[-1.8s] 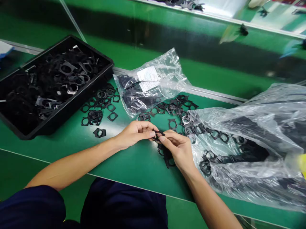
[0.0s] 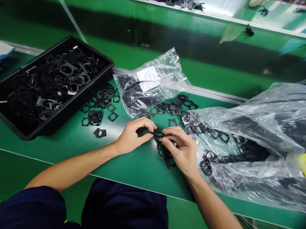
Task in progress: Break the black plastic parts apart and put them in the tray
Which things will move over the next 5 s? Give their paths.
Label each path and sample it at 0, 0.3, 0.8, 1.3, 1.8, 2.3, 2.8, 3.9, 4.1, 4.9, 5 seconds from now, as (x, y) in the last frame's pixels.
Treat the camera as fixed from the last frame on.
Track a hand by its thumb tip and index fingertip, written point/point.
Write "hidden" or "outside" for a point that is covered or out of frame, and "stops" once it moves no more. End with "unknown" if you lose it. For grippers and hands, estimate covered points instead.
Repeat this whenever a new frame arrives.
black plastic ring plate: (112, 116) (112, 116) (112, 116) (120, 117) (162, 138) (155, 132) (157, 131) (157, 136) (158, 133) (158, 137) (159, 137)
black plastic ring frame: hidden hidden (163, 143) (167, 134) (162, 137) (156, 134) (159, 134) (159, 137) (160, 134) (159, 138) (159, 137)
left hand: (153, 132)/(153, 133) (152, 127)/(155, 127) (55, 58)/(57, 59) (123, 120)/(122, 116) (161, 139)/(164, 133) (156, 135)/(155, 127) (156, 133)/(155, 126) (155, 138)/(161, 134) (156, 137)/(156, 129) (153, 134)/(154, 135) (152, 132)/(155, 133)
right hand: (162, 136)/(161, 133) (164, 134)/(162, 129) (161, 143)/(157, 138) (173, 130)/(164, 124) (167, 133)/(169, 134) (156, 145)/(158, 129) (162, 136)/(163, 130) (158, 137)/(160, 133) (162, 136)/(162, 134) (160, 136)/(164, 137) (162, 134)/(166, 134)

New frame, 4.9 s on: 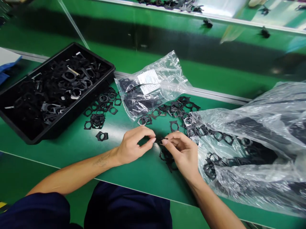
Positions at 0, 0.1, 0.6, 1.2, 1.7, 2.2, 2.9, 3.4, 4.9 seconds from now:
left hand: (154, 137)/(155, 138) (153, 135)/(156, 135) (153, 136)/(157, 136) (153, 138)/(155, 141) (157, 136)/(154, 134) (157, 143)/(156, 140) (159, 139)/(156, 136) stops
right hand: (161, 138)/(165, 139) (162, 137)/(167, 136) (163, 136)/(163, 136) (163, 140)/(162, 142) (160, 138)/(162, 137) (160, 139)/(164, 143) (162, 137)/(165, 142) (160, 138)/(158, 140) (159, 139)/(159, 146)

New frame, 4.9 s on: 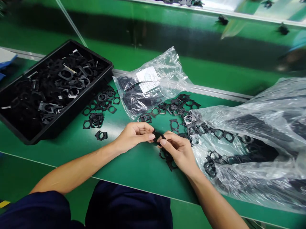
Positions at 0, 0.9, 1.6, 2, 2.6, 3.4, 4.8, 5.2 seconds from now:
black plastic ring plate: (158, 136) (158, 141) (157, 139) (157, 136) (158, 139) (150, 127) hidden hidden
black plastic ring frame: (159, 137) (158, 141) (158, 139) (158, 137) (159, 139) (150, 127) hidden hidden
left hand: (158, 136)/(154, 134) (156, 145)/(157, 138) (158, 137)/(155, 135) (156, 135)/(155, 132) (153, 137)/(154, 136) (144, 124)/(148, 124) (159, 138)/(167, 133) (156, 138)/(160, 130)
right hand: (158, 138)/(159, 145) (158, 138)/(158, 144) (158, 138)/(161, 139) (159, 140)/(161, 137) (161, 141)/(161, 136) (171, 133)/(168, 135) (170, 137)/(162, 128) (164, 135)/(166, 131)

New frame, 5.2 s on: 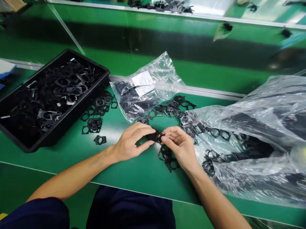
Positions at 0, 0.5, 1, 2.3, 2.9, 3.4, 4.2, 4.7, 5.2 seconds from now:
left hand: (153, 140)/(157, 132) (154, 142)/(157, 137) (153, 142)/(156, 136) (151, 138)/(152, 140) (148, 136)/(153, 136) (148, 135)/(153, 136) (154, 140)/(151, 137) (155, 146)/(153, 141) (153, 145)/(154, 141)
right hand: (161, 137)/(163, 133) (158, 138)/(156, 134) (158, 140)/(158, 135) (160, 138)/(158, 137) (159, 137)/(161, 134) (158, 141)/(157, 141) (156, 140)/(156, 142) (157, 139)/(162, 144) (157, 139)/(161, 144)

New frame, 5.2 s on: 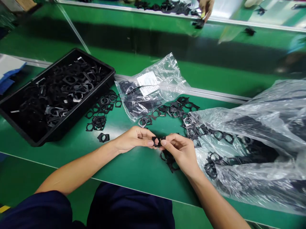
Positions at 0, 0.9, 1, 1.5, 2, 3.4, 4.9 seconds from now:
left hand: (157, 144)/(157, 140) (159, 137)/(157, 137) (158, 136)/(157, 137) (157, 136)/(156, 134) (158, 137)/(150, 134) (158, 139)/(157, 137) (159, 137)/(156, 136)
right hand: (161, 138)/(165, 143) (162, 136)/(164, 144) (162, 137)/(163, 143) (157, 140)/(157, 135) (158, 141)/(157, 139) (162, 140)/(160, 148) (161, 139)/(159, 138)

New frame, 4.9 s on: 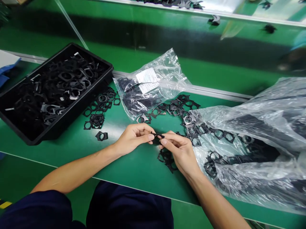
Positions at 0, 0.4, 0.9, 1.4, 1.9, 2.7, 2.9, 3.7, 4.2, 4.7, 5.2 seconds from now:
black plastic ring frame: hidden hidden hidden hidden hidden (154, 138) (155, 135) (165, 136) (161, 136) (162, 136) (159, 136)
black plastic ring plate with tabs: (101, 136) (101, 136) (101, 136) (101, 136) (101, 135) (100, 134) (101, 133) (163, 138) (159, 136) (160, 136) (157, 135)
left hand: (158, 136)/(154, 135) (153, 136)/(153, 137) (153, 137)/(153, 136) (48, 68)/(54, 68) (141, 116)/(147, 116) (103, 134)/(106, 128) (104, 135)/(107, 130) (160, 138)/(166, 133) (155, 138)/(162, 133) (155, 139)/(162, 133) (155, 135)/(154, 133)
right hand: (160, 139)/(158, 137) (161, 139)/(158, 138) (161, 138)/(159, 137) (167, 133)/(162, 134) (166, 133)/(160, 135) (158, 136)/(157, 136) (158, 136)/(159, 137) (167, 134)/(166, 135) (163, 135)/(163, 136) (161, 138)/(163, 137) (164, 136)/(163, 138)

